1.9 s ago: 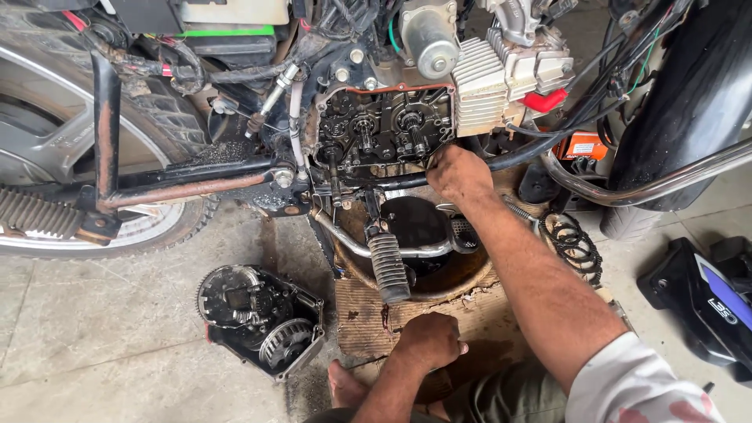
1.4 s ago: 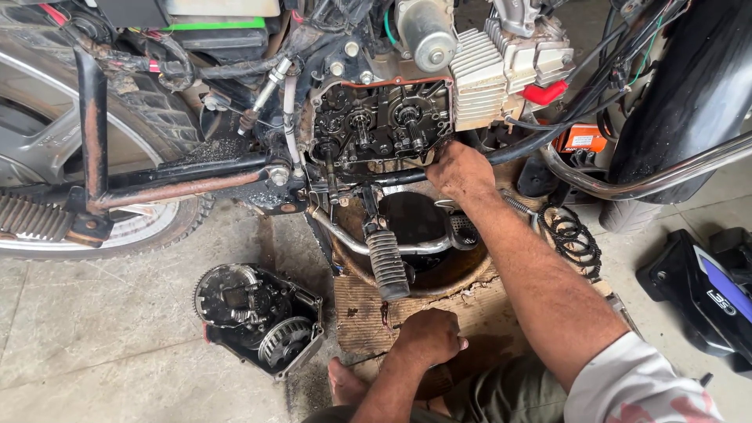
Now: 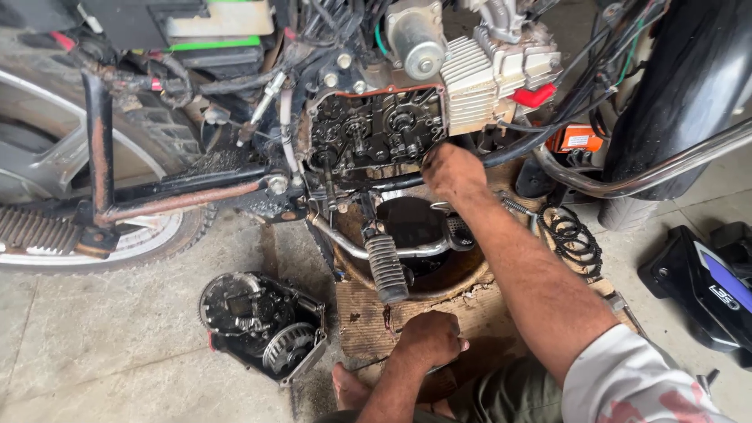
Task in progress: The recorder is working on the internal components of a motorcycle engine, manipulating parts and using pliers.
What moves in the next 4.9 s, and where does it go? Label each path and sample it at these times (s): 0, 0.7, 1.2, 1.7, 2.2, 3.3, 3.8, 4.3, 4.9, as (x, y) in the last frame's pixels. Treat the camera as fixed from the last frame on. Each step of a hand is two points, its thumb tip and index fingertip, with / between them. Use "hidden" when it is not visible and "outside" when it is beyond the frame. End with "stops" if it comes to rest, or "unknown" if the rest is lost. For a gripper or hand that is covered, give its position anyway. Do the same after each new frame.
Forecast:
red-handled pliers: hidden hidden hidden (517, 223) (515, 295) (472, 306) stops
T-handle socket wrench with blue grip: hidden hidden hidden hidden (739, 416) outside outside (681, 332) (441, 329)
left hand: (469, 347)/(449, 340) (468, 350)/(448, 340) (463, 346)/(443, 332) (463, 341)/(450, 322) (457, 345)/(438, 329) (419, 355)/(405, 340) unknown
right hand: (425, 171)/(437, 173) (429, 181)/(428, 178) (425, 171)/(435, 167) (512, 204)/(507, 206) (511, 289)/(513, 288) outside outside (725, 364)/(710, 345) (456, 366)/(434, 321)

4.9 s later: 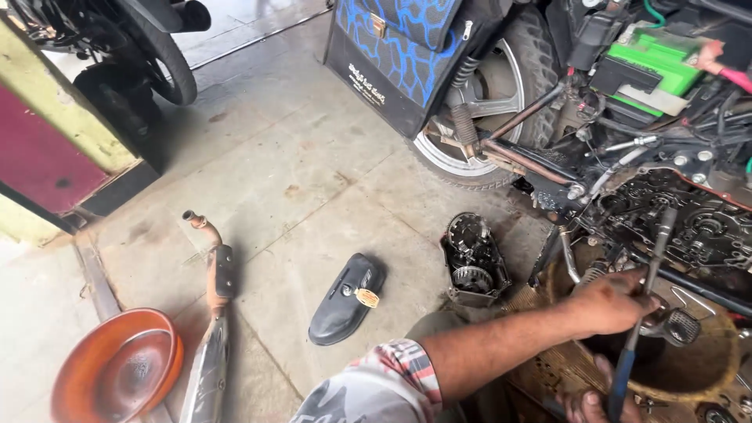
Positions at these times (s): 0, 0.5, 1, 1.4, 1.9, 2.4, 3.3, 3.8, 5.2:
T-handle socket wrench with blue grip: (640, 311) (631, 306) (621, 301) (614, 297) (620, 275) (620, 258) (615, 258) (605, 254) (608, 251)
left hand: (659, 305)/(649, 275) (626, 296)/(612, 293) (628, 280)/(623, 265) (619, 283)/(622, 263) (613, 274)/(617, 250) (603, 327)/(616, 275) (607, 342)/(562, 336) (602, 342)/(578, 325) (531, 318)/(538, 292)

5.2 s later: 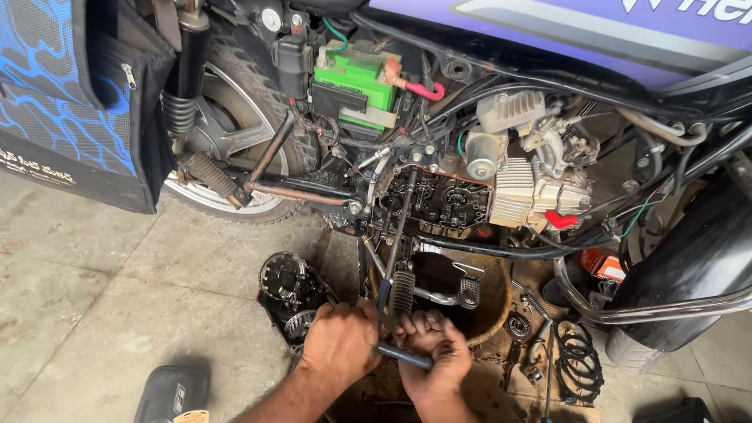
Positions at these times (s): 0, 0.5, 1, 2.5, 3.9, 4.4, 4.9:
T-handle socket wrench with blue grip: (390, 264) (386, 266) (384, 261) (405, 251) (394, 253) (377, 259) (378, 257)
left hand: (365, 343)/(360, 313) (383, 326)/(383, 318) (372, 303)/(379, 305) (369, 297)/(377, 292) (401, 348)/(389, 321) (338, 306)/(298, 296) (368, 321)/(331, 270)
right hand: (446, 323)/(425, 319) (272, 323)/(291, 337) (398, 289)/(393, 283) (282, 316)/(284, 280) (271, 304)/(281, 272) (363, 289)/(351, 278) (362, 289)/(358, 280)

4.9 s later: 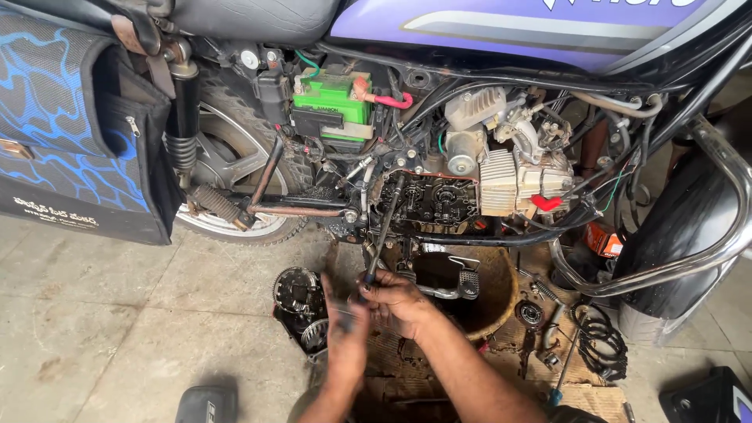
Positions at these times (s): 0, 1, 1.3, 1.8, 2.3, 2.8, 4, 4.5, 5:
T-handle socket wrench with blue grip: (376, 256) (373, 260) (372, 259) (378, 260) (374, 264) (374, 265) (388, 269) stops
left hand: (372, 316)/(333, 273) (361, 344)/(288, 305) (363, 316)/(363, 315) (322, 322)/(393, 332) (354, 339)/(358, 340) (358, 342)/(367, 338) (285, 285)/(281, 269) (399, 218)/(389, 201) (406, 220)/(397, 194)
right hand: (365, 288)/(361, 280) (363, 279)/(358, 271) (361, 279)/(357, 272) (369, 291)/(357, 292) (366, 293)/(355, 289) (363, 309)/(358, 302) (384, 297)/(377, 293) (384, 307)/(375, 297) (388, 340)/(363, 316)

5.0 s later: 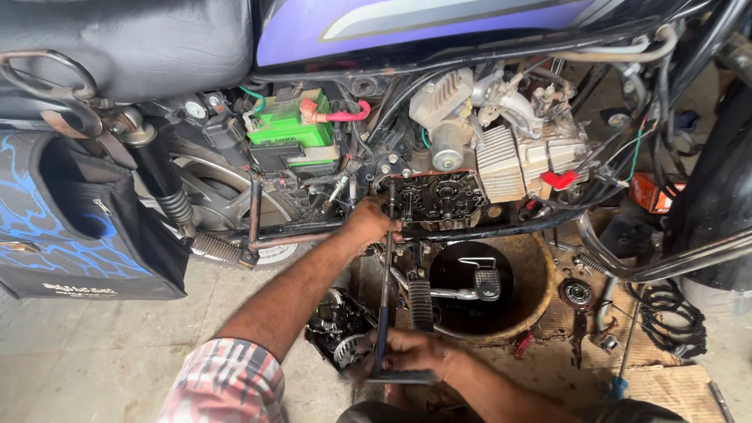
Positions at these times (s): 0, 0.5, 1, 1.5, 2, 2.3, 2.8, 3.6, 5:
T-handle socket wrench with blue grip: (385, 282) (385, 283) (389, 287) (391, 293) (433, 334) (465, 359) (476, 357) (478, 357) hidden
small dark metal engine part: hidden hidden hidden (392, 197) (391, 201) (388, 205) (385, 187) (388, 190) (312, 347)
left hand: (400, 223)/(389, 196) (393, 210)/(383, 189) (394, 205)/(388, 190) (393, 187)/(395, 191) (387, 197)/(392, 195) (387, 199)/(385, 192) (400, 177)/(380, 187) (399, 181)/(378, 186) (325, 343)/(319, 339)
right hand: (391, 365)/(364, 342) (385, 342)/(372, 330) (390, 333)/(374, 323) (387, 332)/(382, 322) (437, 394)/(434, 384) (478, 414)/(469, 402) (486, 411)/(476, 400) (493, 413)/(481, 399) outside

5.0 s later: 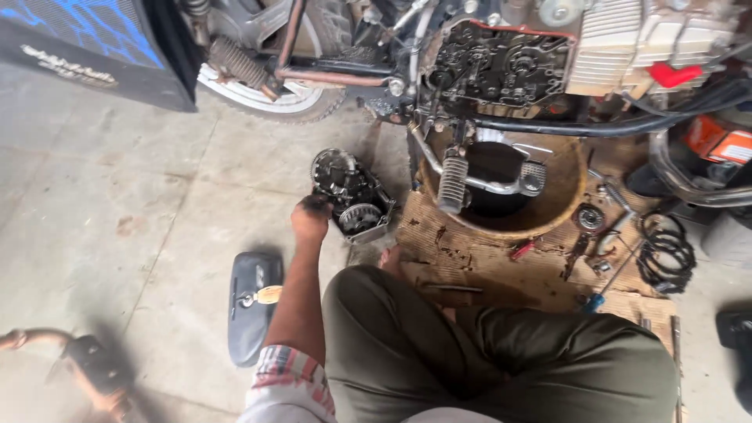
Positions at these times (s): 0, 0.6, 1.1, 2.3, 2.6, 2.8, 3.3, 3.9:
small dark metal engine part: (315, 204) (368, 193) (362, 178) (314, 202) (336, 196) (353, 192) (409, 178) (409, 156)
small metal hex key: hidden hidden hidden (643, 291) (608, 284) (557, 273) (469, 102) (473, 69)
left hand: (329, 204)/(323, 199) (374, 198)/(373, 187) (367, 183)/(366, 174) (313, 204)/(310, 196) (323, 208)/(326, 206) (329, 205)/(325, 203) (420, 187)/(417, 175) (414, 158)/(412, 153)
right hand: (614, 409)/(609, 407) (651, 273)/(648, 272) (592, 168)/(589, 170) (638, 305)/(629, 299) (604, 303)/(597, 288) (575, 273)/(576, 262) (465, 116)/(457, 108) (451, 86)/(455, 80)

